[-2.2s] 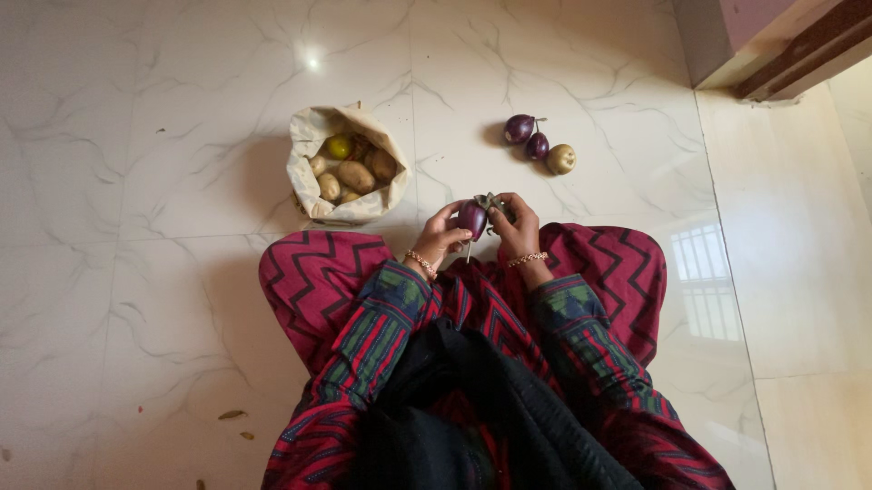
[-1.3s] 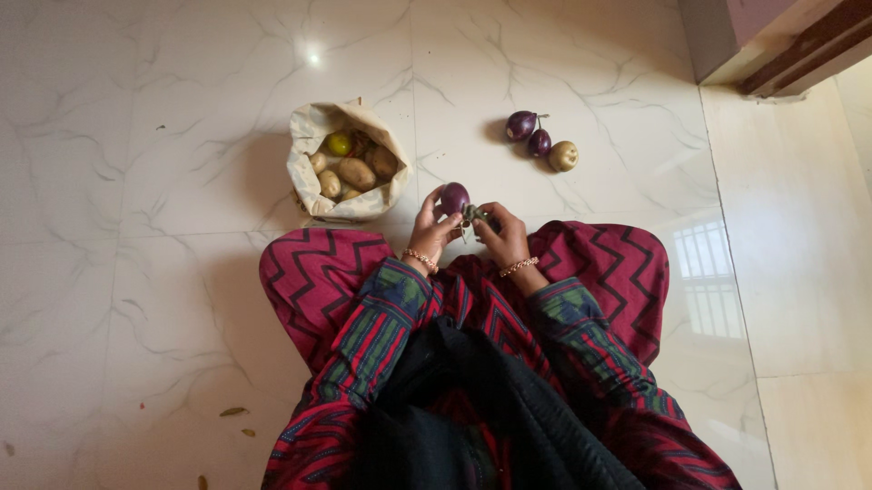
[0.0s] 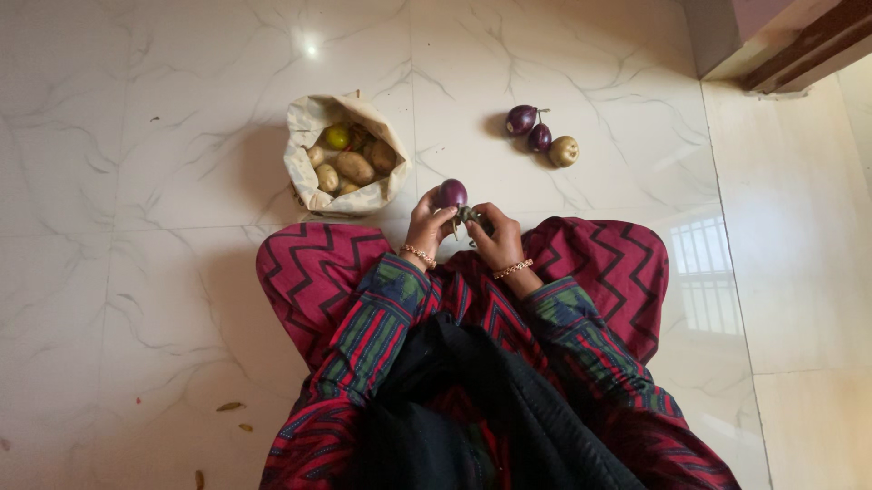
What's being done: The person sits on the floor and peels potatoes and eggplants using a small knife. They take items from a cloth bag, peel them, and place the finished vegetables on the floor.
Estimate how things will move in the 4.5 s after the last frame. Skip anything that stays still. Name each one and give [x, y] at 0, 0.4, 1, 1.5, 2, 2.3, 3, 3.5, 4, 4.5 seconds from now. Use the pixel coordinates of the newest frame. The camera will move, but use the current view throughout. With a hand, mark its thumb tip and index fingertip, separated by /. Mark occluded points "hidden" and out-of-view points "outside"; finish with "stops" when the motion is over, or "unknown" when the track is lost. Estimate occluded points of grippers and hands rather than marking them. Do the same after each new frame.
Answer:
purple eggplant with stem: [452, 196] [464, 209] [465, 209] [470, 214] [460, 206] [462, 207] [455, 204] [465, 211] stops
small grey-green peeling tool: [470, 216] [486, 203] [488, 203] [492, 199] [479, 209] [482, 207] [474, 212] [485, 203] stops
left hand: [452, 209]/[447, 188] [462, 218]/[455, 194] [461, 219]/[458, 194] [471, 220]/[471, 202] [454, 206]/[455, 198] [456, 208]/[459, 196] [454, 208]/[455, 196] [456, 215]/[459, 199] [456, 209]/[460, 198] [456, 204]/[466, 193]
right hand: [472, 222]/[476, 213] [485, 209]/[487, 203] [485, 210]/[487, 203] [490, 205]/[492, 199] [477, 215]/[480, 207] [479, 215]/[482, 207] [476, 218]/[477, 210] [484, 209]/[483, 204] [486, 205]/[486, 201] [486, 200]/[483, 198]

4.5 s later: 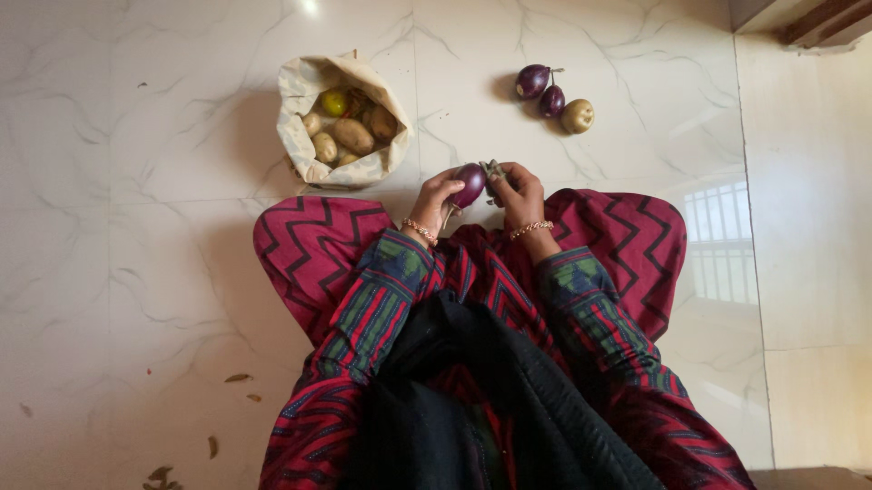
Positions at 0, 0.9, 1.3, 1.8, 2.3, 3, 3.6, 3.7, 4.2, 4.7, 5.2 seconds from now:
purple eggplant with stem: [467, 184] [572, 65] [569, 78] [577, 63] [564, 59] stops
small grey-green peeling tool: [492, 173] hidden hidden hidden [449, 186] [459, 196] [454, 195] [459, 194] [473, 174] [485, 161] [449, 199]
large oblong potato: [353, 136] [353, 136] [353, 136] [353, 136] [350, 142] [347, 150] [351, 138] [368, 139] [429, 183] [441, 197] [437, 197]
left hand: [460, 181]/[470, 168] [556, 76]/[583, 57] [551, 88]/[580, 68] [558, 76]/[586, 48] [365, 122]/[371, 104] [337, 165]/[343, 127] [361, 158]/[357, 117] [374, 155]/[371, 114] [396, 199]/[413, 144] [423, 187]/[442, 171] [424, 178]/[438, 186]
right hand: [492, 176]/[489, 173] [463, 194]/[466, 184] [452, 192]/[451, 173] [459, 195]/[461, 188] [457, 193]/[456, 189] [466, 202]/[467, 197] [463, 201]/[464, 195] [464, 199]/[465, 194] [473, 178]/[471, 175] [486, 170]/[486, 167] [455, 204]/[456, 194]

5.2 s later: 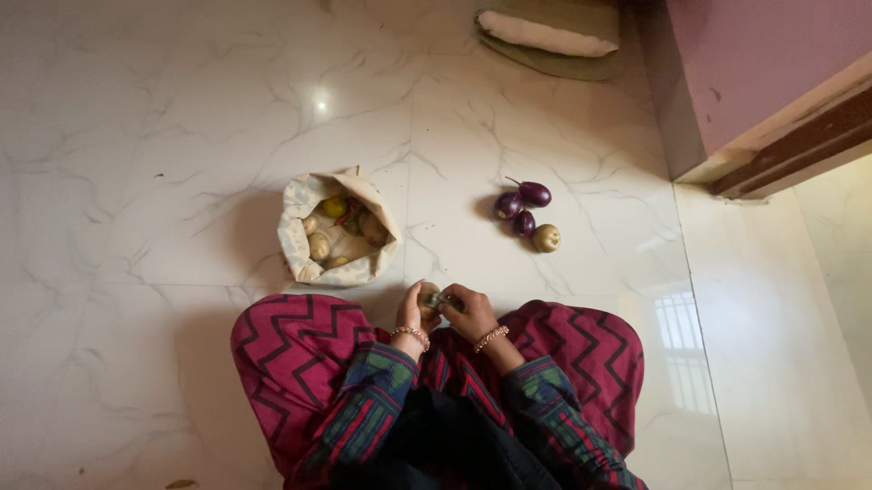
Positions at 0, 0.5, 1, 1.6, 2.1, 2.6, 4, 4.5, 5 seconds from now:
small grey-green peeling tool: [441, 299] [467, 281] [446, 302] [449, 297] [465, 284] [455, 289] [460, 285] [440, 303] [461, 281]
large oblong potato: [428, 298] [436, 297] [437, 291] [434, 286] [443, 293] [443, 295] [444, 295] [438, 284] [448, 296]
left hand: [418, 280]/[430, 287] [422, 275]/[433, 280] [423, 270]/[435, 270] [420, 269]/[435, 271] [430, 271]/[446, 272] [435, 271]/[450, 275] [432, 268]/[451, 272] [422, 264]/[441, 265] [436, 269]/[452, 273]
right hand: [446, 303]/[447, 295] [471, 277]/[467, 278] [448, 306]/[452, 296] [448, 302]/[448, 289] [462, 288]/[463, 277] [450, 292]/[451, 281] [457, 287]/[456, 278] [442, 302]/[439, 288] [461, 285]/[461, 275]

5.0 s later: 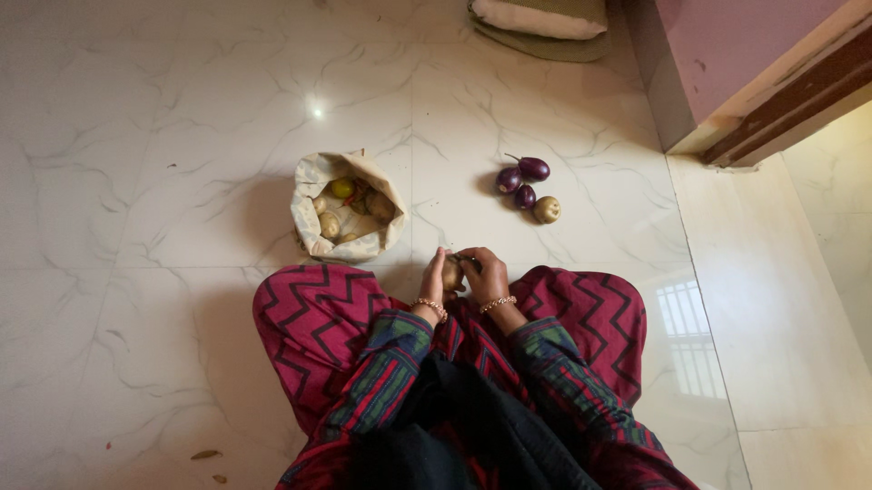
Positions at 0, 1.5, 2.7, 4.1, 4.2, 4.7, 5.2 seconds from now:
small grey-green peeling tool: [463, 259] [444, 273] [460, 262] [455, 270] [448, 277] [466, 263] [459, 267]
large oblong potato: [451, 274] [434, 265] [448, 273] [446, 280] [441, 278] [454, 280] [448, 279]
right hand: [463, 262]/[463, 253] [448, 277]/[445, 266] [462, 267]/[460, 255] [457, 274]/[452, 261] [451, 280]/[445, 266] [465, 266]/[463, 254] [459, 270]/[456, 256]

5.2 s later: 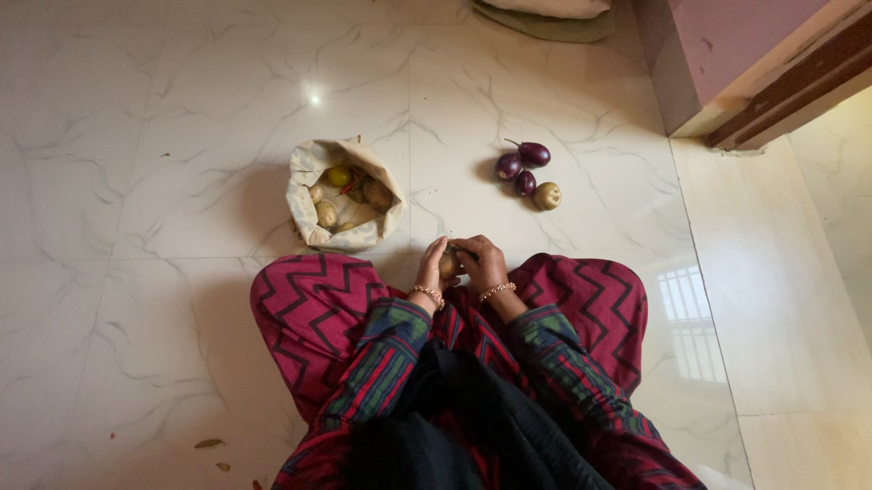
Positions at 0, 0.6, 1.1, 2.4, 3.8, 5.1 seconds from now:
small grey-green peeling tool: [459, 252] [455, 252] [440, 264] [459, 251] stops
left hand: [442, 238]/[449, 238] [438, 238]/[453, 242] [414, 235]/[431, 235] [428, 241]/[447, 245] stops
right hand: [459, 255]/[455, 241] [460, 256]/[452, 242] [447, 267]/[438, 256] [460, 255]/[456, 243] stops

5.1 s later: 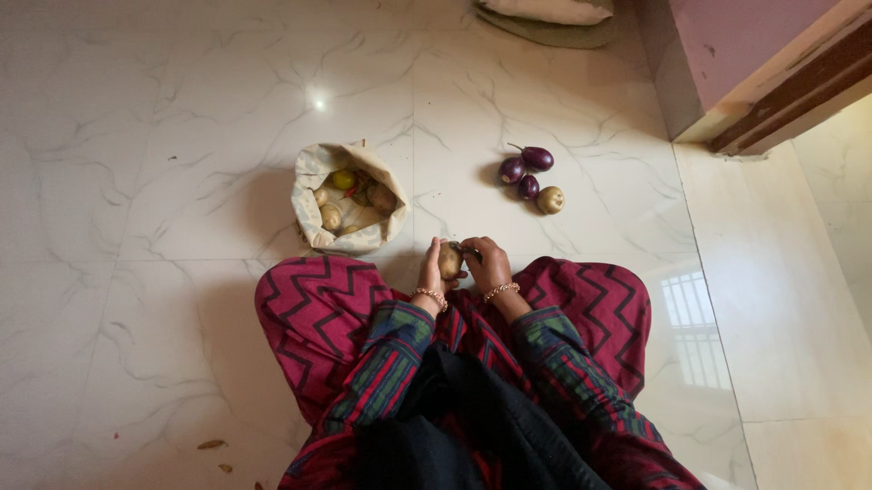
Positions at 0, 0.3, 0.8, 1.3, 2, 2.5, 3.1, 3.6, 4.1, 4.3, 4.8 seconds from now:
small grey-green peeling tool: [463, 250] [460, 250] [459, 257] [471, 249] [469, 248] [462, 250] [455, 256] [443, 265] [477, 246] [470, 244] [448, 257]
left hand: [433, 238]/[448, 241] [436, 238]/[446, 239] [437, 238]/[447, 242] [445, 242]/[455, 245] [444, 241]/[457, 247] [438, 240]/[453, 243] [438, 242]/[452, 249] [421, 238]/[433, 242] [447, 248]/[458, 243] [448, 249]/[458, 251] [431, 240]/[446, 258]
right hand: [467, 254]/[463, 244] [465, 256]/[462, 245] [461, 261]/[458, 250] [471, 252]/[470, 243] [471, 252]/[471, 243] [464, 255]/[464, 245] [458, 262]/[455, 250] [452, 270]/[446, 259] [479, 246]/[478, 239] [474, 250]/[473, 240] [455, 261]/[451, 251]

